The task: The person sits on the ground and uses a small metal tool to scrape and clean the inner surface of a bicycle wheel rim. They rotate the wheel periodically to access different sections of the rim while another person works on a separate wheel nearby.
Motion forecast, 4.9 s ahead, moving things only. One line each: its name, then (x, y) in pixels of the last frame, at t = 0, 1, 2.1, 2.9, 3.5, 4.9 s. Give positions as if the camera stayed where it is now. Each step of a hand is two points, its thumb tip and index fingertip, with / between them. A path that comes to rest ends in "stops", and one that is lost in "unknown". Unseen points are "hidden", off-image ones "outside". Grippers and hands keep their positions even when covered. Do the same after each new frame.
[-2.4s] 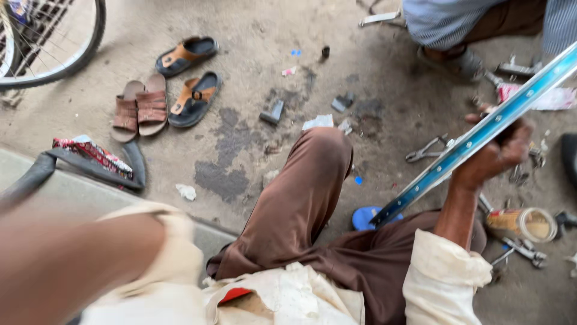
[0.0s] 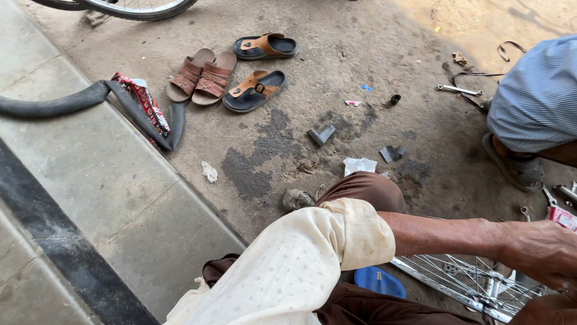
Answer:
spoked bicycle wheel with blue-lined rim: (494, 280) (497, 278) (532, 292) (514, 275) (506, 284) (531, 294)
left hand: outside outside (538, 266)/outside (531, 255)/outside (538, 266)/outside (519, 280)/outside
right hand: outside/(569, 262) outside/(574, 268) outside outside outside outside

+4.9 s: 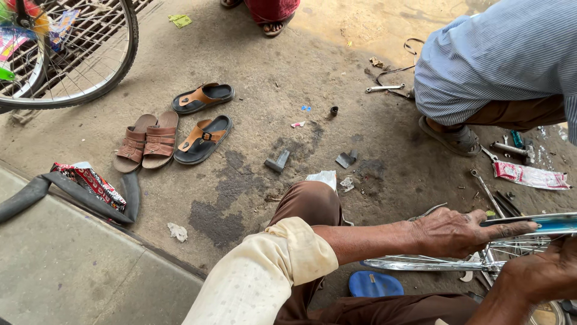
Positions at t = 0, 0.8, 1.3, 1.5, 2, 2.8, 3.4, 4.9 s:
spoked bicycle wheel with blue-lined rim: (491, 249) (469, 236) (470, 244) (470, 244) (472, 241) (477, 235) (480, 247) (498, 240)
small metal spoke wrench: hidden hidden hidden hidden hidden (514, 210) (516, 221) (558, 225)
left hand: (479, 240)/(526, 222) (481, 218)/(537, 193) (487, 228)/(534, 210) (490, 227)/(536, 203) (494, 225)/(542, 204) (491, 218)/(525, 194) (483, 226)/(526, 207) (468, 225)/(514, 196)
right hand: outside/(568, 228) (512, 214)/(523, 213) (550, 226)/(542, 216) (551, 225)/(542, 215) (551, 221)/(540, 221) (506, 218)/(515, 213) (532, 219)/(528, 214) (549, 234)/(555, 235)

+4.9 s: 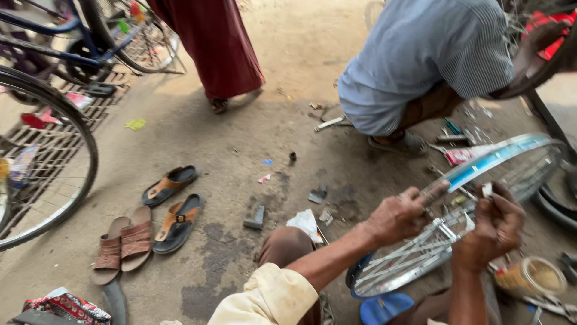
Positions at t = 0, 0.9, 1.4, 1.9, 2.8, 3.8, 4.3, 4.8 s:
spoked bicycle wheel with blue-lined rim: (453, 221) (436, 223) (442, 227) (439, 223) (428, 209) (428, 212) (431, 211) (426, 208)
small metal spoke wrench: (487, 190) (437, 183) (441, 186) (447, 185) (436, 191) (434, 184) (446, 182) (420, 191)
left hand: (427, 217)/(445, 179) (407, 205)/(436, 165) (408, 205)/(442, 172) (421, 207)/(448, 169) (410, 205)/(425, 164) (411, 201)/(433, 167) (412, 206)/(426, 159) (414, 203)/(421, 164)
right hand: (485, 201)/(488, 200) (438, 192)/(441, 180) (442, 194)/(447, 187) (443, 191)/(448, 191) (434, 198)/(435, 193) (438, 187)/(439, 182) (455, 184)/(453, 181) (416, 197)/(420, 193)

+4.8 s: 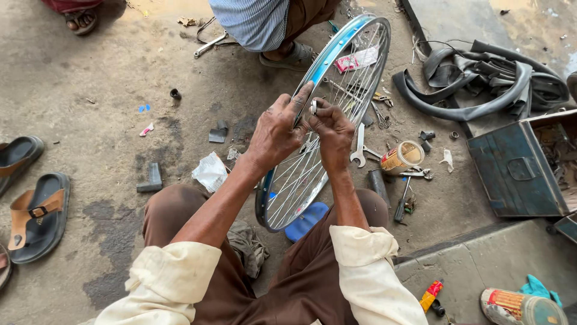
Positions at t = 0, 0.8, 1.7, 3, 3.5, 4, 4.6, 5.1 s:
spoked bicycle wheel with blue-lined rim: (321, 125) (323, 131) (330, 136) (333, 135) (336, 137) (336, 137) (337, 140) (339, 141)
small metal spoke wrench: (314, 107) (327, 102) (337, 107) (340, 108) (344, 109) (342, 110) (337, 112) (337, 113)
left hand: (309, 123)/(308, 78) (317, 122)/(324, 81) (328, 126)/(341, 85) (333, 130)/(343, 91) (333, 134)/(343, 95) (330, 137)/(343, 96) (324, 137)/(337, 98) (321, 138)/(335, 100)
right hand: (311, 115)/(314, 110) (333, 102)/(332, 98) (344, 107)/(344, 104) (344, 108)/(347, 105) (344, 110)/(348, 110) (341, 114)/(347, 112) (336, 115)/(341, 109) (336, 116)/(339, 111)

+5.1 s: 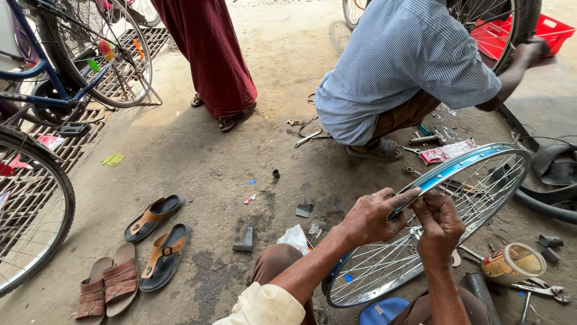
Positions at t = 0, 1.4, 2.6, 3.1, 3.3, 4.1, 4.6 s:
small metal spoke wrench: (420, 199) (403, 191) (429, 186) (405, 183) (406, 181) (417, 186) (415, 188)
left hand: (403, 220)/(417, 187) (380, 203)/(403, 173) (382, 210)/(407, 174) (376, 205)/(402, 173) (381, 199)/(404, 167) (387, 205)/(404, 166) (381, 205)/(411, 177)
right hand: (418, 202)/(422, 197) (416, 186)/(407, 185) (425, 197)/(430, 194) (410, 191)/(411, 181) (404, 190)/(407, 187) (413, 194)/(416, 191) (423, 185)/(418, 181)

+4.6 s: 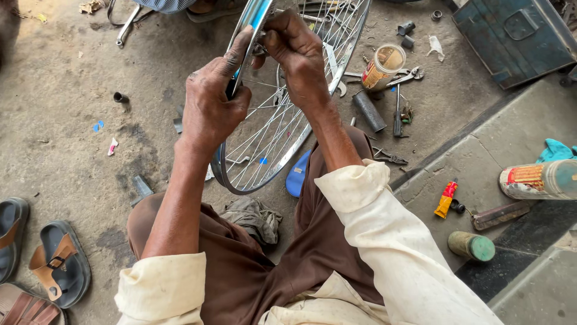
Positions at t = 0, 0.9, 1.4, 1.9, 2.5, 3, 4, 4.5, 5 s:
spoked bicycle wheel with blue-lined rim: (288, 83) (290, 75) (279, 85) (277, 92) (283, 83) (281, 91) (276, 80) (274, 100) (273, 102)
small metal spoke wrench: (261, 43) (266, 37) (233, 47) (237, 50) (277, 37) (256, 40) (280, 28) (237, 43) (249, 48)
left hand: (238, 86)/(245, 31) (245, 75)/(240, 30) (223, 69)/(218, 27) (223, 72)/(216, 32) (239, 87)/(229, 36) (232, 88)/(235, 32) (247, 84)/(231, 40) (236, 71)/(222, 38) (241, 68)/(230, 44)
right hand: (268, 35)/(260, 31) (276, 54)/(272, 46) (241, 64)/(238, 53) (246, 50)/(238, 45) (289, 53)/(285, 51) (271, 40)/(259, 32) (294, 39)/(290, 36) (246, 53)/(242, 45) (263, 50)/(259, 46)

